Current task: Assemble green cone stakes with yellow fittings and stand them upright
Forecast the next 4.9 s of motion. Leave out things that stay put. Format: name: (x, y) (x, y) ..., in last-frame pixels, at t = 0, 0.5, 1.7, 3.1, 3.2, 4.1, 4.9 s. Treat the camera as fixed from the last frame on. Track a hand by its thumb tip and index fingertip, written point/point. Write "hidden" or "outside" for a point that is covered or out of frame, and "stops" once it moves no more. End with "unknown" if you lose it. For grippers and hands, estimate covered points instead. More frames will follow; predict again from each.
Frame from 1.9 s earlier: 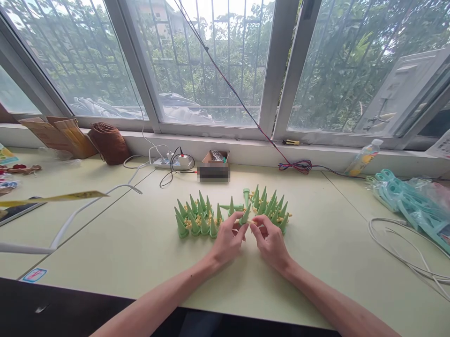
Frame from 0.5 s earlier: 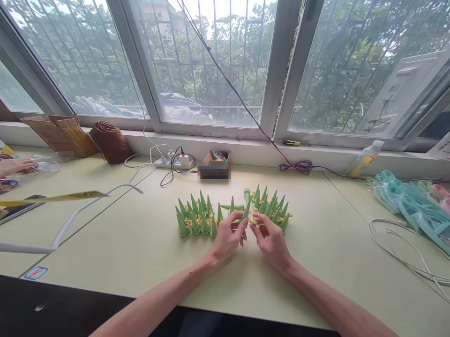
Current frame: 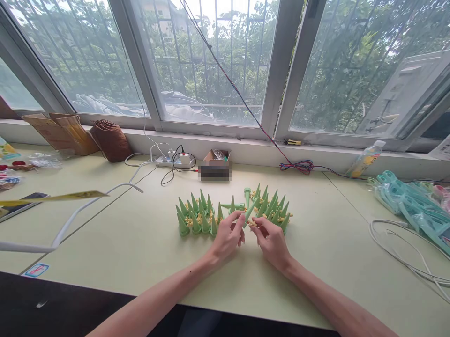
green cone stake: (247, 214) (249, 216) (248, 219) (253, 222) stops
left hand: (246, 216)/(249, 218) (250, 220)/(251, 215) (247, 215)/(249, 227) (252, 227)/(255, 218) (253, 227)/(255, 218) (249, 219)/(253, 233) (253, 228)/(261, 221)
right hand: (253, 225)/(250, 224) (255, 225)/(253, 231) (259, 223)/(253, 225) (262, 222)/(264, 236) stops

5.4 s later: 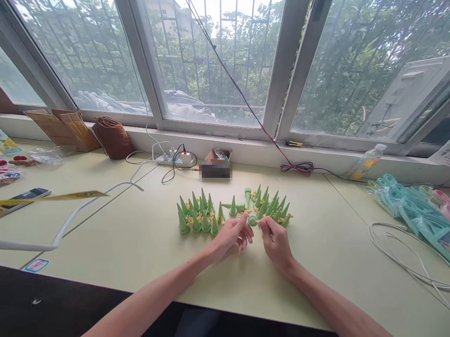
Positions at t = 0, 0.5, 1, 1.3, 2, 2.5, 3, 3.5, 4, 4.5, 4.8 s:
green cone stake: (252, 221) (254, 230) (253, 227) (252, 225) (252, 219) (250, 227) (252, 222) (253, 222) (255, 219) (252, 228) (252, 231)
left hand: (247, 213)/(253, 239) (256, 228)/(251, 236) (257, 233)/(253, 228) (255, 231)/(256, 223) (244, 212)/(249, 238) (249, 218)/(254, 237) (254, 228)/(256, 227) (254, 230)/(260, 225) (251, 219)/(254, 232) (251, 221)/(253, 238) (256, 229)/(249, 233)

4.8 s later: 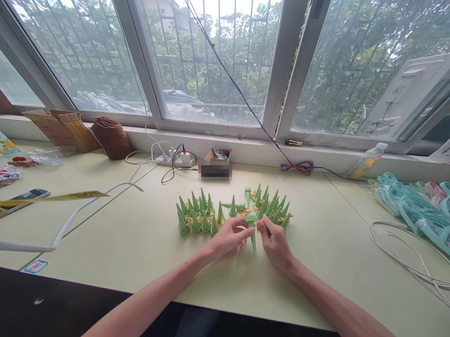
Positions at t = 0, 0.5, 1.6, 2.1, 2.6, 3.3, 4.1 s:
green cone stake: (252, 230) (252, 225) (250, 227) (252, 224) (251, 222) (254, 220) (252, 232)
left hand: (256, 229)/(249, 233) (257, 232)/(255, 226) (250, 216)/(251, 238) (253, 222)/(254, 235) (256, 231)/(257, 228) (248, 214)/(251, 235) (256, 229)/(250, 227)

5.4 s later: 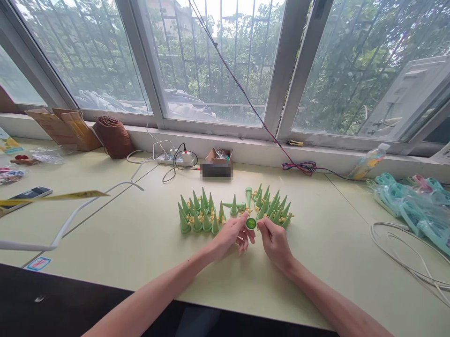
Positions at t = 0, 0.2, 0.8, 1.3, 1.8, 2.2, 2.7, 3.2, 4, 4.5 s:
left hand: (247, 213)/(254, 240) (249, 216)/(255, 239) (257, 231)/(260, 224) (256, 225)/(257, 215) (252, 218)/(253, 241) (255, 227)/(254, 236) (252, 229)/(258, 223) (254, 221)/(254, 227) (256, 231)/(256, 227) (256, 230)/(258, 221)

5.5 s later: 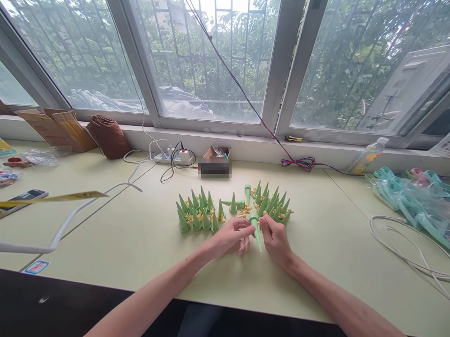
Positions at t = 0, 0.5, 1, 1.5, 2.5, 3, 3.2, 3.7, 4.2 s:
left hand: (257, 227)/(254, 235) (258, 232)/(255, 231) (256, 223)/(253, 213) (256, 223)/(256, 215) (257, 225)/(257, 218) (256, 225)/(257, 221) stops
right hand: (262, 219)/(267, 233) (260, 220)/(266, 234) (262, 219)/(261, 232) (261, 219)/(259, 229) (253, 228)/(256, 228) (253, 229)/(254, 230) (253, 228)/(254, 230) (253, 229)/(253, 229) (251, 230)/(253, 223)

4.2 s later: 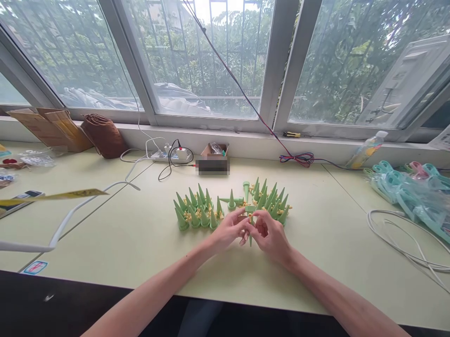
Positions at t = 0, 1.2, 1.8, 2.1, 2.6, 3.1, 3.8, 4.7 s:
green cone stake: (251, 221) (251, 223) (251, 224) (251, 222) (249, 219) (243, 227) (237, 223) (239, 224)
yellow valve fitting: (252, 219) (253, 219) (252, 220) (252, 219) (254, 216) (248, 226) stops
left hand: (252, 218)/(252, 218) (253, 219)/(254, 219) (252, 215)/(255, 218) (251, 214)/(254, 218) (253, 219)/(252, 206) (248, 224)/(247, 216) (240, 222)/(244, 212) (246, 223)/(244, 216)
right hand: (249, 226)/(252, 220) (253, 224)/(249, 220) (251, 225)/(249, 217) (249, 228)/(248, 216) (255, 218)/(252, 214) (257, 218)/(253, 218) (251, 223)/(242, 205) (257, 223)/(248, 214)

